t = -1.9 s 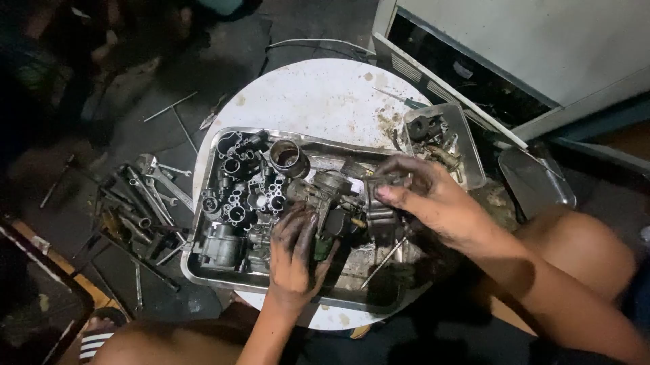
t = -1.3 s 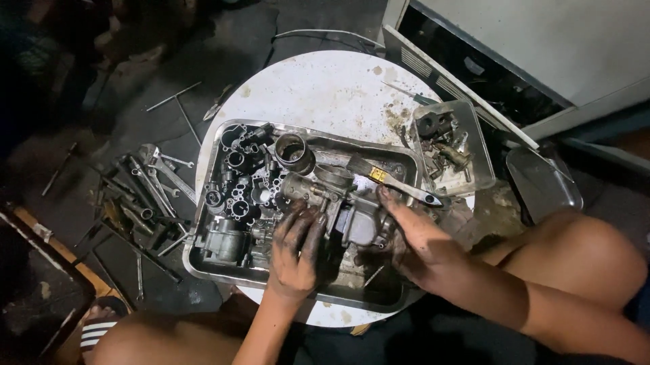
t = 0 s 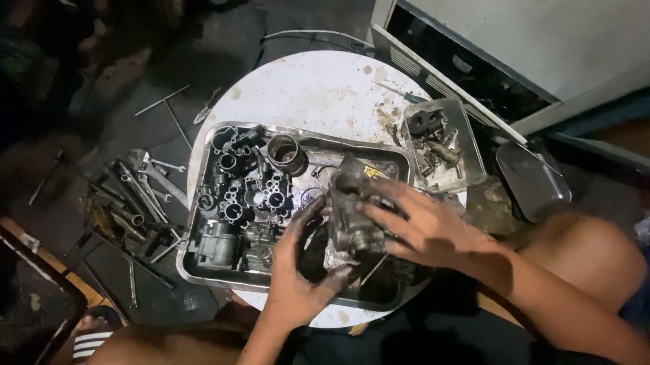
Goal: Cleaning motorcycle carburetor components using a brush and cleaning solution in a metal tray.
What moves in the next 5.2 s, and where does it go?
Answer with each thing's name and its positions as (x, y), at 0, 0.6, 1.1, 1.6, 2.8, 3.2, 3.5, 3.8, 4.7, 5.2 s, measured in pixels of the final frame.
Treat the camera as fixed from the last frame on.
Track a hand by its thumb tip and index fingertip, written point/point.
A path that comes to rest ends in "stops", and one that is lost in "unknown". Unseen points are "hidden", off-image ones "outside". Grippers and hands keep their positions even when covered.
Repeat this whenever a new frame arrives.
carburetor body with green collar: (350, 208) (347, 215) (341, 217) (342, 221) (328, 219) (333, 206) (334, 207) (330, 206) stops
metal carburetor float bowl: (357, 235) (350, 238) (343, 226) (342, 215) (324, 233) (334, 222) (335, 225) (336, 228) (328, 216) (332, 228)
left hand: (349, 268)/(331, 207) (345, 264)/(332, 204) (323, 243)/(330, 215) (327, 225)/(314, 214) (330, 253)/(323, 227) (310, 236)/(317, 210) (312, 236)/(317, 208) (313, 248)/(308, 206) (302, 226)/(302, 207) (313, 248)/(306, 191)
right hand: (369, 240)/(366, 201) (375, 258)/(367, 220) (367, 255)/(349, 185) (368, 243)/(362, 203) (348, 250)/(351, 213) (360, 235)/(353, 191) (361, 235)/(369, 187) (367, 237)/(358, 191) (363, 243)/(352, 199) (413, 228)/(364, 197)

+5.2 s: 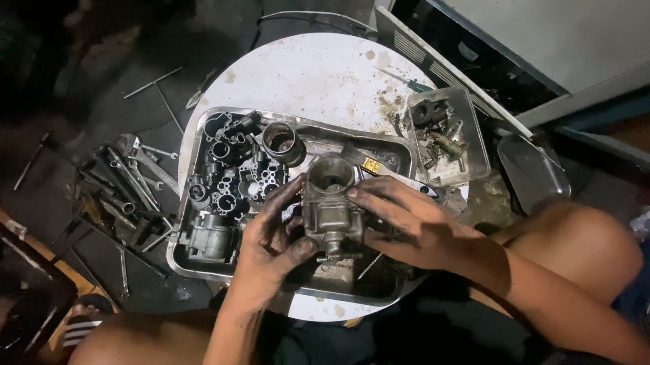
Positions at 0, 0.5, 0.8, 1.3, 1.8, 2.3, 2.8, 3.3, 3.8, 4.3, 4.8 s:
carburetor body with green collar: (331, 197) (335, 207) (332, 201) (332, 200) (219, 202) (227, 178) (287, 184) (337, 207) (350, 212) (329, 218) (308, 206)
metal carburetor float bowl: (333, 223) (333, 203) (335, 207) (335, 211) (187, 201) (195, 174) (275, 174) (327, 198) (342, 205) (327, 215) (305, 203)
left hand: (312, 245)/(305, 183) (311, 213)/(307, 201) (313, 223)/(309, 200) (306, 230)/(307, 183) (136, 254)/(165, 180) (159, 204)/(195, 157) (264, 186)/(250, 163) (318, 210)/(297, 181) (330, 220)/(313, 194) (337, 235)/(311, 207) (314, 229)/(295, 204)
right hand: (419, 225)/(366, 191) (360, 224)/(363, 170) (361, 231)/(352, 178) (367, 244)/(343, 164) (382, 182)/(381, 145) (357, 189)/(350, 172) (359, 186)/(350, 169) (379, 176)/(373, 165) (366, 201)/(365, 192) (337, 206)/(332, 188) (313, 180)/(308, 173)

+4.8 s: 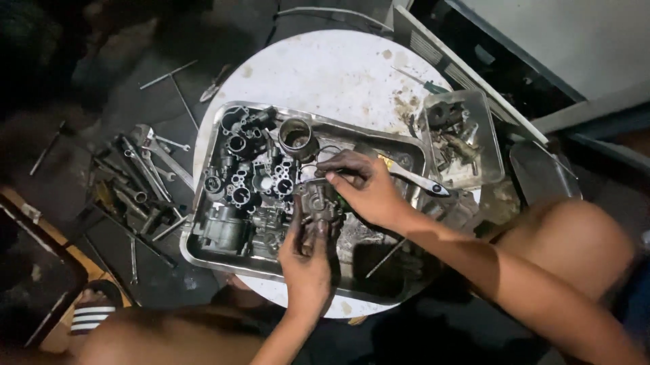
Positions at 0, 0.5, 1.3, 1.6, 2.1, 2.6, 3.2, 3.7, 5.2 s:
carburetor body with green collar: (320, 203) (335, 195) (348, 194) (343, 194) (339, 192) (342, 192) (339, 187) stops
metal carburetor float bowl: (317, 200) (324, 197) (338, 196) (334, 195) stops
large screwdriver: (397, 246) (397, 246) (397, 246) (397, 246) (397, 246) (397, 246) (397, 246) (397, 246) (417, 209)
left hand: (325, 226)/(307, 201) (326, 222)/(303, 198) (344, 219)/(319, 196) (341, 218)/(316, 195) (333, 222)/(310, 195) (338, 219)/(314, 191) (326, 217)/(330, 171) (332, 216)/(328, 170) (331, 219)/(319, 172)
right hand: (326, 178)/(322, 170) (368, 187)/(363, 179) (365, 222)/(366, 205) (366, 217)/(364, 210) (357, 216)/(360, 206) (360, 207)/(356, 178) (370, 214)/(370, 167) (434, 228)/(419, 194) (424, 230)/(433, 192)

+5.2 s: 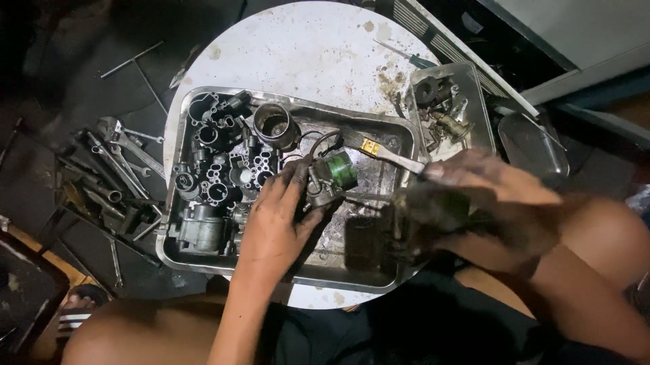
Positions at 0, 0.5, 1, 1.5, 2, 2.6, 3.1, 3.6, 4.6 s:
large screwdriver: (411, 204) (382, 223) (384, 220) (390, 227) (390, 220) (390, 213) (376, 221) (384, 213) (394, 203)
right hand: (420, 222)/(428, 180) (405, 262)/(396, 229) (395, 249)/(393, 198) (383, 262)/(417, 204) (372, 259)/(397, 193) (367, 248)/(372, 195) (378, 251)/(365, 189) (387, 248)/(366, 198) (374, 256)/(388, 191)

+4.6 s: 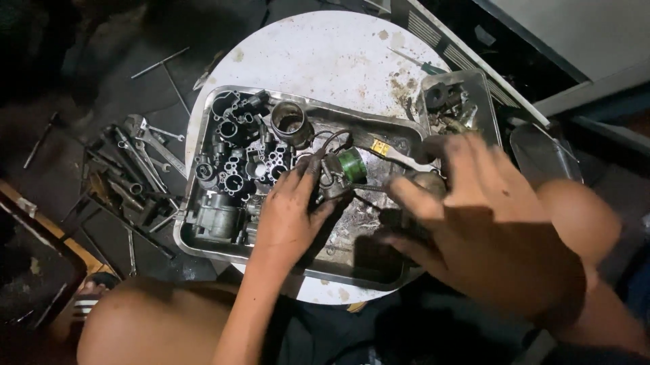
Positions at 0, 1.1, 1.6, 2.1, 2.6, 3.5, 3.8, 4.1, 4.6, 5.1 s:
large screwdriver: (401, 189) (396, 203) (396, 203) (392, 204) (392, 203) (392, 216) (395, 212) (397, 207) (389, 211) (383, 216)
right hand: (381, 242)/(397, 181) (392, 241)/(389, 194) (393, 238)/(409, 211) (382, 258)/(381, 206) (368, 259)/(384, 187) (400, 262)/(398, 216) (385, 259)/(388, 209) (395, 251)/(380, 198) (371, 239)/(399, 188) (402, 262)/(388, 215)

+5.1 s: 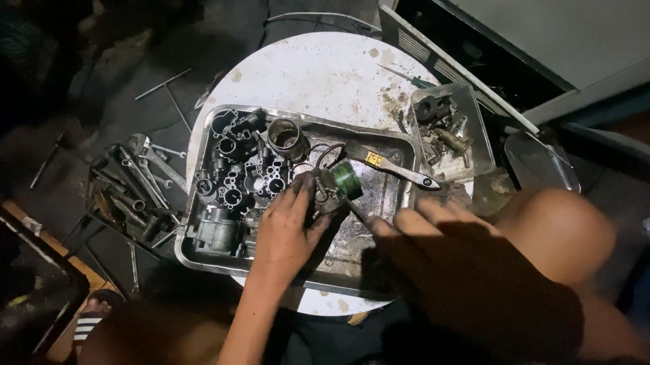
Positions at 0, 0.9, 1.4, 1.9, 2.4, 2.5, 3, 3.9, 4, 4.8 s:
carburetor body with green collar: (331, 187) (332, 187) (332, 189) (333, 190) (325, 198) (324, 196) (328, 201) (371, 225) stops
metal carburetor float bowl: (324, 194) (326, 195) (326, 199) (326, 199) (315, 206) (313, 204) hidden hidden hidden hidden
large screwdriver: (373, 225) (383, 229) (383, 220) (391, 219) (417, 193) (397, 197) hidden hidden hidden hidden
black rubber flange piece: (432, 109) (432, 109) (432, 109) (432, 109) (432, 109) (432, 109) (432, 109) (429, 106) (427, 108) (399, 97)
left hand: (326, 217)/(309, 178) (327, 217)/(311, 178) (329, 220)/(312, 180) (329, 223)/(311, 181) (320, 225)/(298, 190) (322, 226)/(295, 184) (334, 235)/(305, 195) (417, 146)/(443, 131) (418, 145)/(444, 132) (398, 113)/(406, 98)
right hand: (393, 269)/(377, 224) (405, 266)/(385, 236) (394, 245)/(387, 207) (368, 250)/(411, 214) (416, 196)/(411, 188) (395, 196)/(389, 179) (417, 248)/(397, 203) (456, 161)/(452, 138) (456, 160)/(451, 136) (472, 149)/(455, 126)

